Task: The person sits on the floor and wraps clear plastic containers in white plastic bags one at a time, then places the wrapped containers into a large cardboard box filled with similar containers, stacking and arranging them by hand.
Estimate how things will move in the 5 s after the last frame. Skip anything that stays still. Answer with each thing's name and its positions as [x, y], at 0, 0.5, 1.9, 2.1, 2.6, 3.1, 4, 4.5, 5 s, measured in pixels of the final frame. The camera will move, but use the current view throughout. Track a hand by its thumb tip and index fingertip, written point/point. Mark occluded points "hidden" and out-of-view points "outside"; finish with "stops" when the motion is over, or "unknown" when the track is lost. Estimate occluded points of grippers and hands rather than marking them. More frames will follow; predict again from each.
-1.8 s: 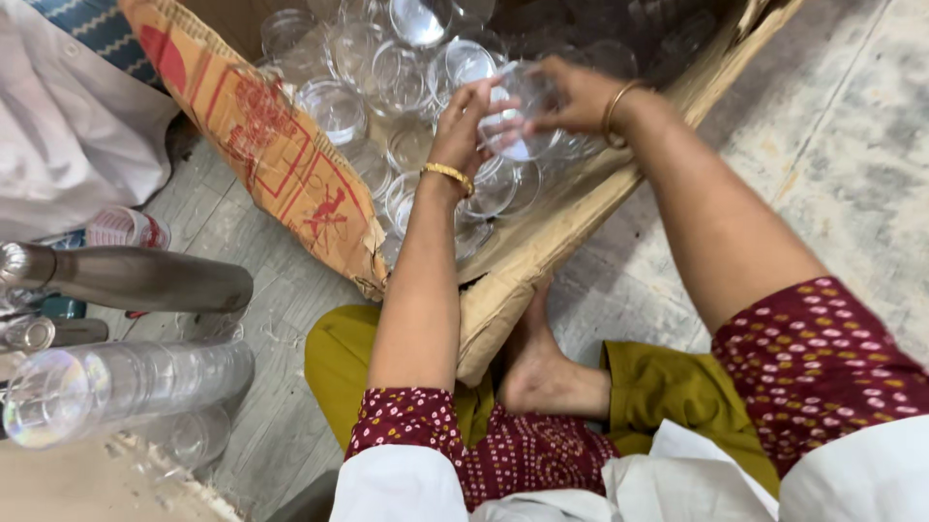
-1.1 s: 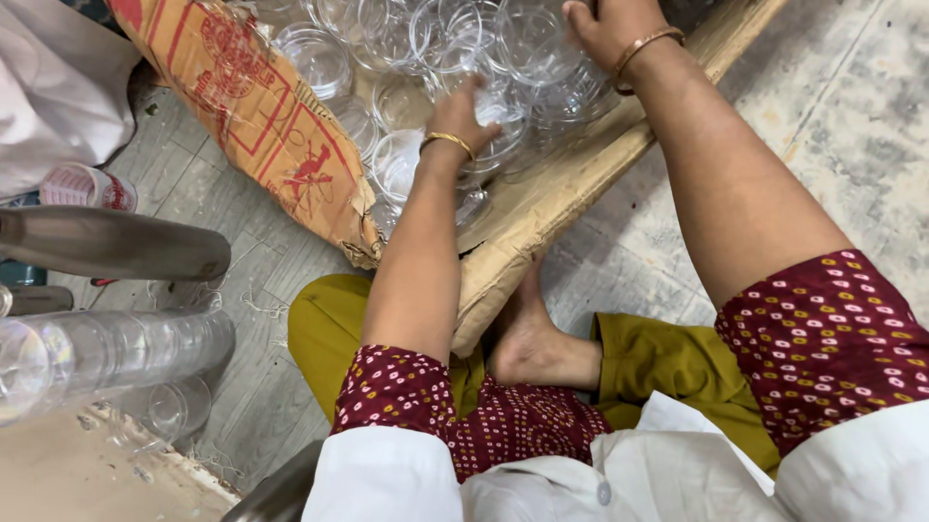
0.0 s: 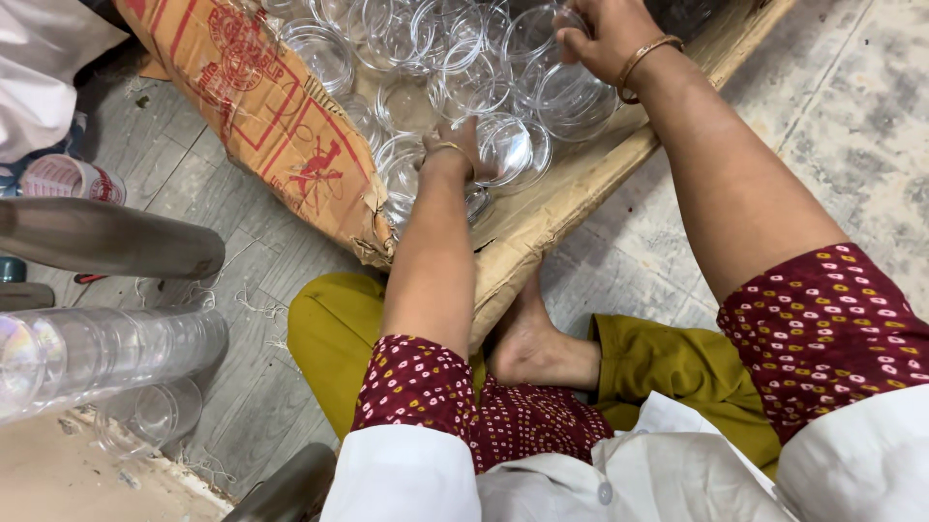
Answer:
clear round plastic container: [540, 41] [539, 26] [583, 1] [565, 39] [563, 54] [565, 52] [567, 38] [569, 16] [567, 57]
clear round plastic lid: [501, 148] [516, 115] [501, 60] [537, 37] hidden hidden hidden hidden hidden
clear round plastic lid: hidden hidden hidden hidden hidden [455, 164] [457, 158] [470, 69] [528, 56]
left hand: [499, 162]/[466, 105] [489, 110]/[468, 86] [506, 90]/[492, 84] [503, 63]/[512, 42] [434, 147]/[406, 123] [476, 154]/[432, 136] [463, 152]/[419, 138] [482, 68]/[444, 63] [483, 32]/[506, 38]
right hand: [555, 32]/[558, 28] outside outside outside [558, 15]/outside [546, 23]/outside [553, 13]/outside outside [549, 14]/outside

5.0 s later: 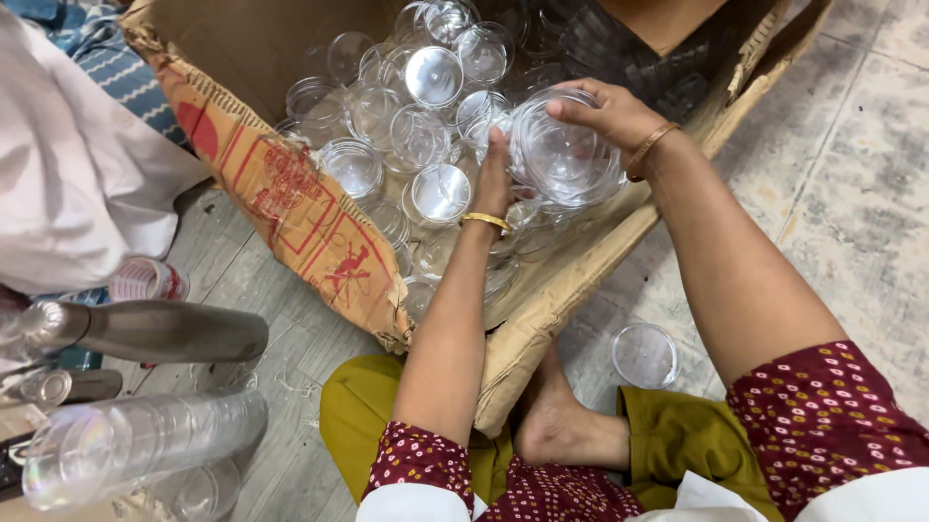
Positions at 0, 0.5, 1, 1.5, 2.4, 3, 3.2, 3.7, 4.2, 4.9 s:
clear round plastic container: [569, 145] [561, 126] [560, 106] [587, 81] [567, 96] [567, 97] [570, 107] [570, 98] [629, 60] [590, 83]
clear round plastic lid: hidden hidden hidden hidden hidden hidden hidden [518, 123] [518, 158] [529, 145]
left hand: [491, 131]/[514, 131] [455, 141]/[455, 135] [500, 131]/[488, 97] [568, 171]/[551, 157] [486, 190]/[476, 155] [498, 159]/[488, 155] [518, 216]/[493, 208] [479, 94]/[484, 94] [493, 161]/[491, 138] [512, 183]/[512, 160]
right hand: [547, 114]/[549, 96] [550, 104]/[560, 61] [582, 71]/[576, 63] [628, 38]/[635, 33] [599, 54]/[586, 62] [574, 73]/[579, 67] [576, 83]/[586, 76] [584, 66]/[587, 75] [670, 23]/[652, 37] [605, 66]/[594, 53]

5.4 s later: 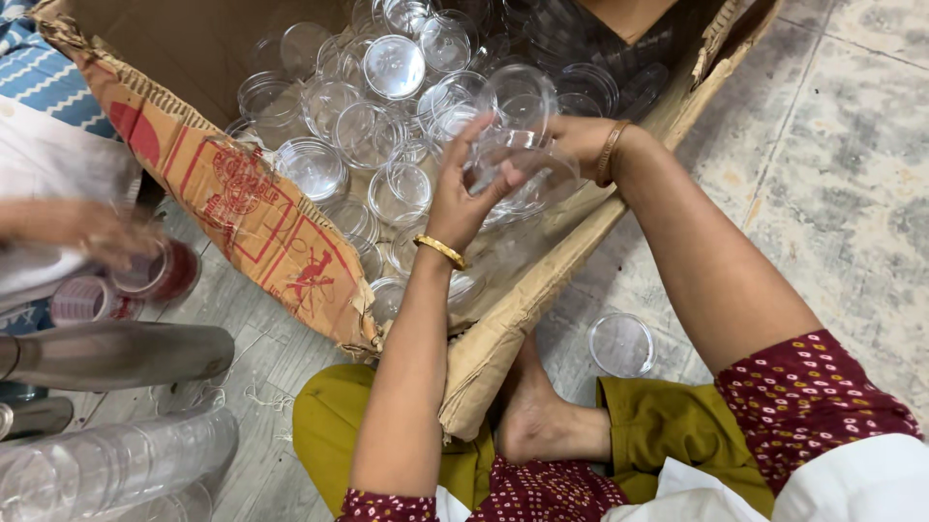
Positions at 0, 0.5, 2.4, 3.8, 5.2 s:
clear round plastic lid: [515, 109] [461, 147] [457, 139] hidden hidden
clear round plastic dish: hidden hidden hidden [554, 121] [478, 120]
left hand: [517, 177]/[474, 123] [443, 160]/[437, 146] [429, 177]/[408, 148] [462, 121]/[445, 141] [435, 160]/[428, 140]
right hand: [516, 166]/[510, 166] [650, 233]/[650, 230] outside/[562, 13] [552, 101]/[544, 71] [518, 155]/[501, 106]

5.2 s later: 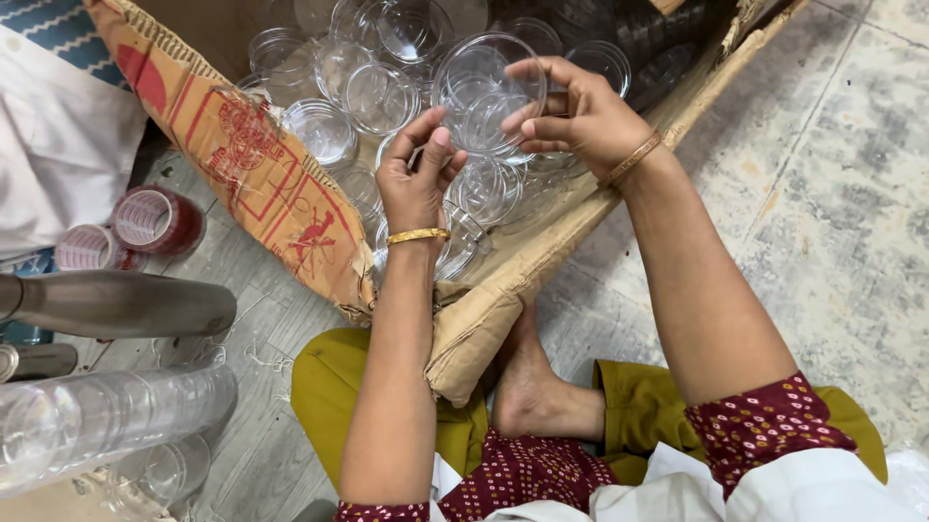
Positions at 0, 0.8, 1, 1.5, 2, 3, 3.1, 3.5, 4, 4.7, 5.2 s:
clear round plastic dish: [489, 90] [517, 92] [557, 70] [504, 79] [526, 81] [529, 41] hidden hidden hidden hidden hidden
clear round plastic container: hidden hidden hidden hidden hidden [426, 153] [412, 156] [394, 169] stops
left hand: [443, 130]/[437, 109] [448, 92]/[440, 57] [456, 185]/[479, 165] [466, 95]/[472, 86] [501, 143]/[475, 120] [421, 145]/[406, 144] [410, 153]/[398, 154] [413, 192]/[395, 178] [397, 190]/[383, 173] [398, 190]/[386, 164] [403, 189]/[392, 162]
right hand: [528, 129]/[515, 76] [574, 79]/[546, 65] [590, 68]/[581, 35] [547, 85]/[543, 72] [561, 76]/[561, 71] [568, 50]/[590, 4] [545, 84]/[557, 33] [464, 145]/[470, 134] [466, 142]/[472, 133] [469, 140]/[476, 132] [473, 139]/[478, 126]

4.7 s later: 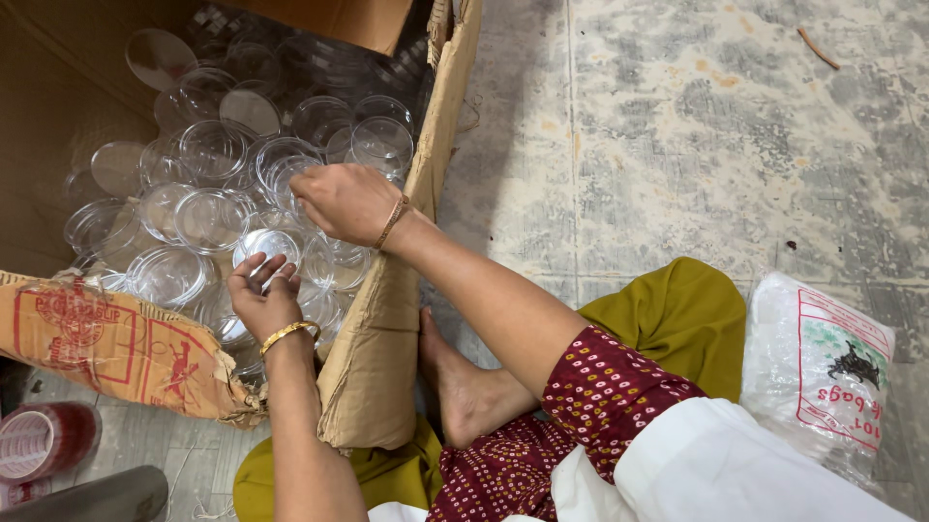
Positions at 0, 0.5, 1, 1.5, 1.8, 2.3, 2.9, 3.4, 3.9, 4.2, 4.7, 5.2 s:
clear round plastic container: [266, 257] [266, 257] [272, 251] [323, 247] [308, 189] [308, 188] [312, 123] [322, 133] [322, 141] [329, 144] [320, 169] [309, 153]
clear round plastic lid: hidden hidden hidden hidden hidden hidden [255, 194] [230, 194] [236, 201] [244, 184] [296, 190] hidden
left hand: [281, 275]/[258, 259] [286, 272]/[263, 254] [290, 259]/[268, 243] [321, 246]/[313, 222] [326, 253]/[309, 201] [330, 293]/[277, 284] [217, 202]/[218, 202] [195, 220]/[175, 199] [195, 210]/[195, 191] [205, 209]/[184, 186] [230, 170]/[289, 166] [345, 260]/[318, 248]
right hand: [305, 203]/[308, 193] [307, 200]/[306, 188] [316, 190]/[319, 182] [316, 207]/[327, 202] [326, 181]/[303, 149] [338, 164]/[306, 126] [363, 119]/[339, 79] [364, 103]/[363, 100] [364, 108]/[360, 113] [363, 113]/[363, 120] [339, 168]/[326, 138] [336, 148]/[340, 135]

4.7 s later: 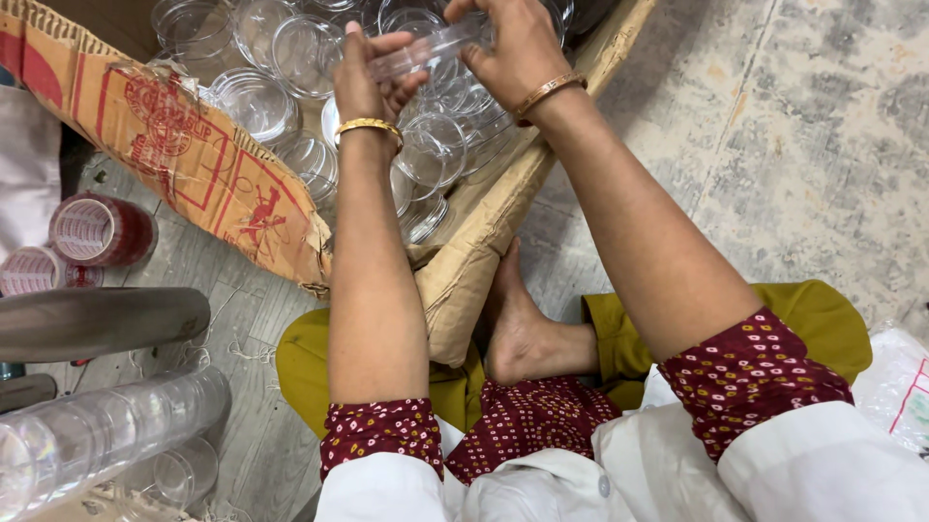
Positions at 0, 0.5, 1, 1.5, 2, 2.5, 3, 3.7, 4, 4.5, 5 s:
clear round plastic container: [443, 43] [435, 19] [457, 13] outside outside [452, 61] [482, 21] [462, 70] [461, 65] [448, 26] [449, 36]
clear round plastic lid: [430, 149] [430, 149] [444, 146] [385, 63] [407, 56] [418, 55] hidden hidden hidden hidden hidden
left hand: [344, 9]/[406, 28] [420, 156]/[395, 133] [438, 165]/[429, 143] [364, 28]/[352, 7] [358, 24]/[357, 33] [393, 15]/[384, 30] [423, 137]/[406, 114] [448, 178]/[439, 165] [416, 75]/[413, 57] [395, 36]/[387, 12] [396, 29]/outside
right hand: [463, 51]/[463, 7] [467, 23]/[477, 8] [478, 7]/[490, 18] outside outside [456, 18]/[458, 30] outside [482, 30]/[478, 4] [488, 47]/[481, 25] [480, 47]/[465, 27] [514, 3]/[484, 2]

